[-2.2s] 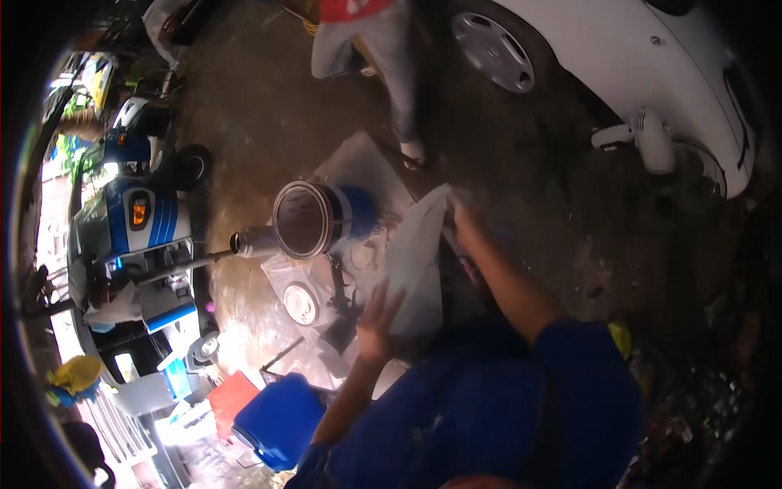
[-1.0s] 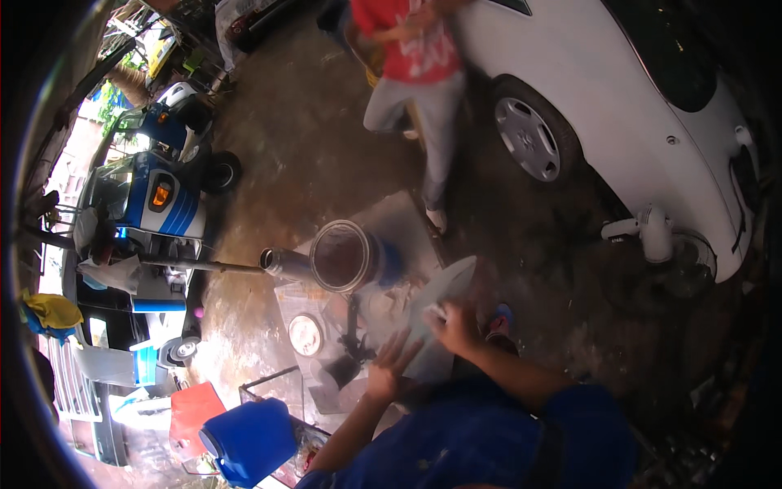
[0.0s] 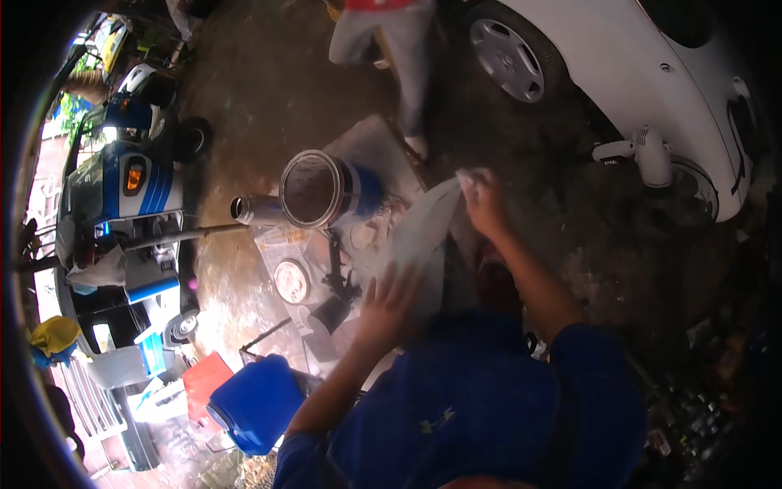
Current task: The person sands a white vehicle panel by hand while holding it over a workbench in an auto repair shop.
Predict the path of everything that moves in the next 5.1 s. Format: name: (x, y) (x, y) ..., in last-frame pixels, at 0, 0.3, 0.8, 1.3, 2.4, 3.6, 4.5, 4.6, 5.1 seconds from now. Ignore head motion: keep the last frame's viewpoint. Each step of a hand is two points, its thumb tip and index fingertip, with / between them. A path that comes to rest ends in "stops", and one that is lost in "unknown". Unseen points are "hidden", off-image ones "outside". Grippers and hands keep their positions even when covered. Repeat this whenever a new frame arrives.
right hand: (466, 192)/(464, 185) (450, 243)/(440, 228) (447, 252)/(437, 233) (457, 238)/(453, 218) (420, 273)/(437, 234) (427, 235)/(439, 210) (434, 232)/(446, 204) (432, 246)/(444, 213) (428, 267)/(440, 229)

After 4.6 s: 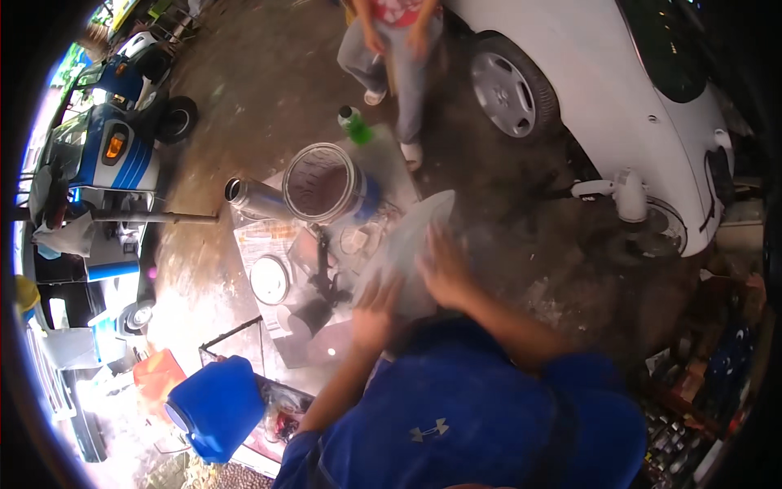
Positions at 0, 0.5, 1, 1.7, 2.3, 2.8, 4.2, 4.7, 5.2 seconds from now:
folded piece of sandpaper: hidden hidden hidden hidden (461, 199) (432, 261) (440, 256) (461, 254) (467, 241)
left hand: (417, 318)/(403, 277) (414, 319)/(401, 281) (413, 318)/(401, 282) (408, 319)/(395, 285) (444, 305)/(433, 239) (414, 319)/(410, 277) (418, 323)/(413, 283) (419, 318)/(427, 258) (412, 323)/(405, 280)
right hand: (421, 257)/(433, 226) (413, 278)/(428, 242) (404, 274)/(422, 238) (401, 277)/(419, 237) (455, 202)/(460, 193) (437, 275)/(427, 264) (438, 270)/(432, 266) (454, 245)/(460, 242) (459, 246)/(460, 237)

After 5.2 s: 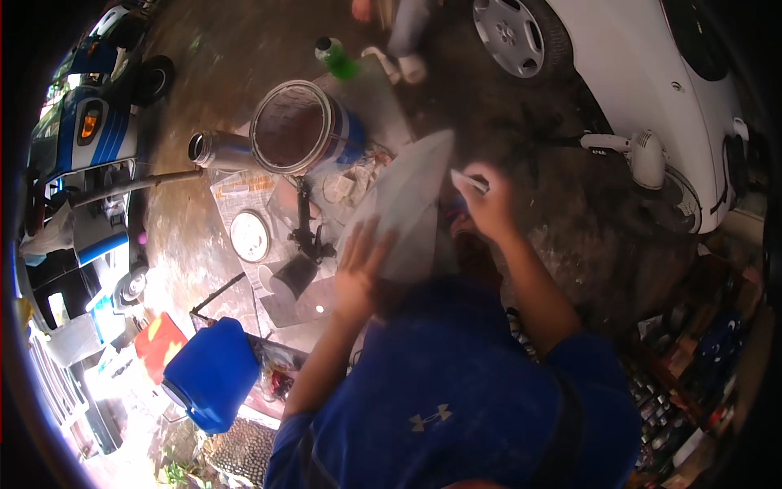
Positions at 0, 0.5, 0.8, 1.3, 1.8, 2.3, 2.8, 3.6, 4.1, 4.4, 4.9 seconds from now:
white vehicle panel: (398, 208) (410, 209) (418, 208) (414, 208) (406, 206) (412, 212) (410, 206) (405, 206) (408, 206) (404, 205) (415, 211)
folded piece of sandpaper: (468, 185) (469, 222) (457, 236) hidden hidden hidden hidden hidden hidden hidden hidden
left hand: (403, 276)/(395, 228) (411, 285)/(421, 246) (437, 291)/(439, 244) (427, 296)/(427, 241) (419, 296)/(420, 243) (418, 295)/(417, 237) (415, 289)/(417, 240) (421, 303)/(417, 243) (415, 305)/(414, 244) (410, 299)/(416, 246) (417, 299)/(409, 234)
right hand: (458, 190)/(460, 180) (458, 226)/(456, 217) (446, 225)/(454, 225) (441, 213)/(446, 221) (423, 212)/(439, 213) (450, 177)/(454, 181) (422, 246)/(430, 214) (414, 242)/(434, 203) (413, 230)/(435, 189) (410, 253)/(435, 206) (411, 213)/(440, 175)

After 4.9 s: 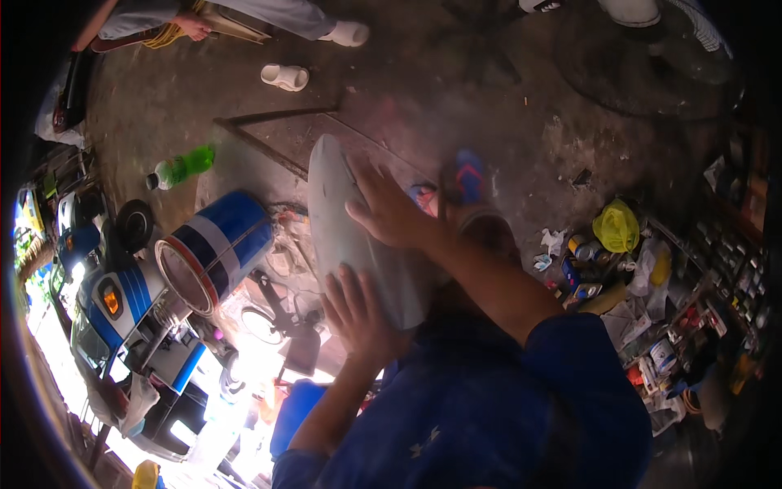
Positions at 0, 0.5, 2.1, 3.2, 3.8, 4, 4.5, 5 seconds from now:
white vehicle panel: (358, 237) (345, 237) (349, 243) (344, 257) (339, 242) (337, 242) (342, 245) (343, 244)
folded piece of sandpaper: hidden hidden hidden hidden (417, 245) (398, 273) hidden hidden
left hand: (418, 318)/(359, 274) (416, 321)/(351, 278) (415, 325)/(348, 283) (338, 217)/(341, 178) (372, 306)/(375, 273) (368, 301)/(361, 262) (331, 257)/(298, 227) (330, 255)/(298, 224)
right hand: (351, 248)/(360, 179) (358, 281)/(360, 209) (338, 245)/(351, 179) (378, 293)/(389, 261) (400, 256)/(407, 236) (387, 286)/(391, 264) (359, 284)/(363, 238) (336, 260)/(348, 191)

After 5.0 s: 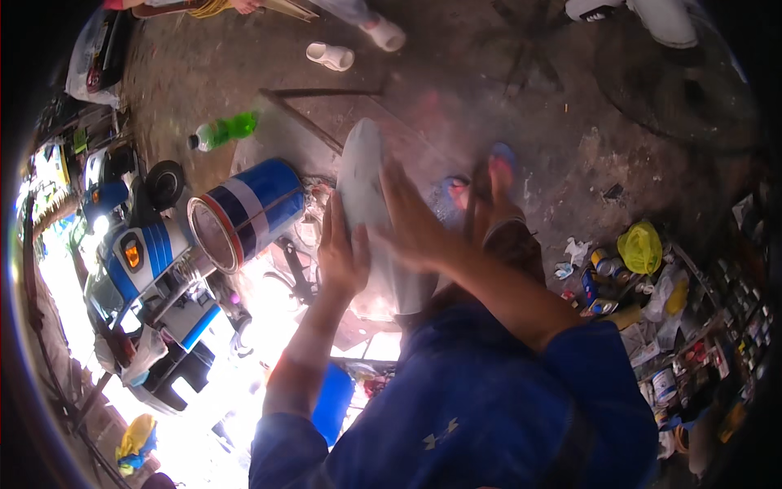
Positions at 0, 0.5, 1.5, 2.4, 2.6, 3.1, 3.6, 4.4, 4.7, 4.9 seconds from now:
folded piece of sandpaper: hidden hidden hidden hidden hidden (434, 229) (428, 223) (420, 213) hidden hidden
left hand: (362, 228)/(335, 194) (361, 233)/(332, 199) (356, 235)/(331, 203) (358, 233)/(332, 201) (359, 235)/(334, 202) (388, 208)/(393, 170) (386, 237)/(401, 209) (393, 273)/(347, 224) (400, 267)/(336, 227) (403, 267)/(338, 231)
right hand: (367, 234)/(388, 169) (382, 294)/(389, 226) (382, 306)/(390, 238) (379, 274)/(401, 205) (378, 244)/(398, 192) (419, 239)/(426, 216) (397, 293)/(403, 248) (407, 231)/(412, 197) (363, 195)/(358, 156) (365, 246)/(367, 191)

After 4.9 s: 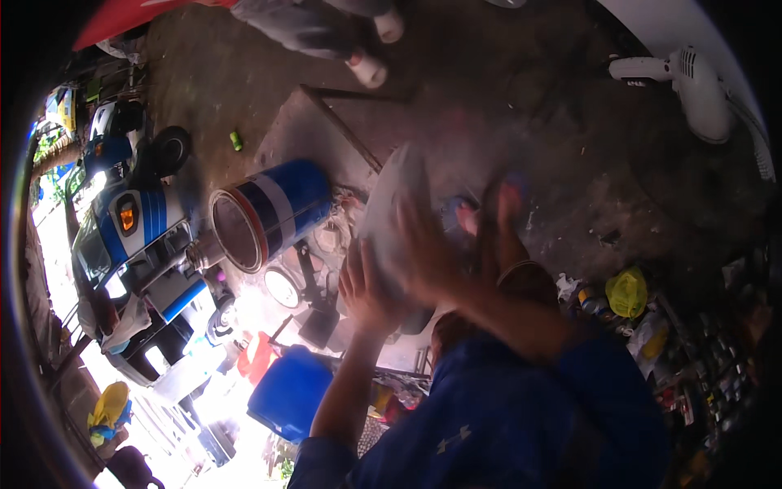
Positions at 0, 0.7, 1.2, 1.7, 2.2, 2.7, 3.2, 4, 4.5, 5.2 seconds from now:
white vehicle panel: (393, 235) (397, 226) (405, 230) (395, 233) (399, 233) (403, 239) (398, 234) (411, 233) (422, 228) (446, 209)
folded piece of sandpaper: hidden hidden hidden hidden hidden hidden hidden (424, 153) (487, 158) (517, 194)
left hand: (416, 283)/(361, 240) (420, 288)/(365, 239) (426, 285)/(370, 236) (423, 287)/(365, 240) (415, 287)/(362, 243) (419, 287)/(364, 238) (416, 295)/(357, 247) (427, 273)/(376, 231) (452, 250)/(416, 203) (444, 202)/(412, 214)
right hand: (387, 260)/(399, 206) (386, 239)/(411, 183) (395, 192)/(428, 142) (392, 233)/(420, 172) (386, 261)/(408, 195) (387, 211)/(393, 154) (392, 274)/(382, 213) (412, 175)/(409, 142) (493, 154)/(490, 149) (504, 194)/(498, 183)

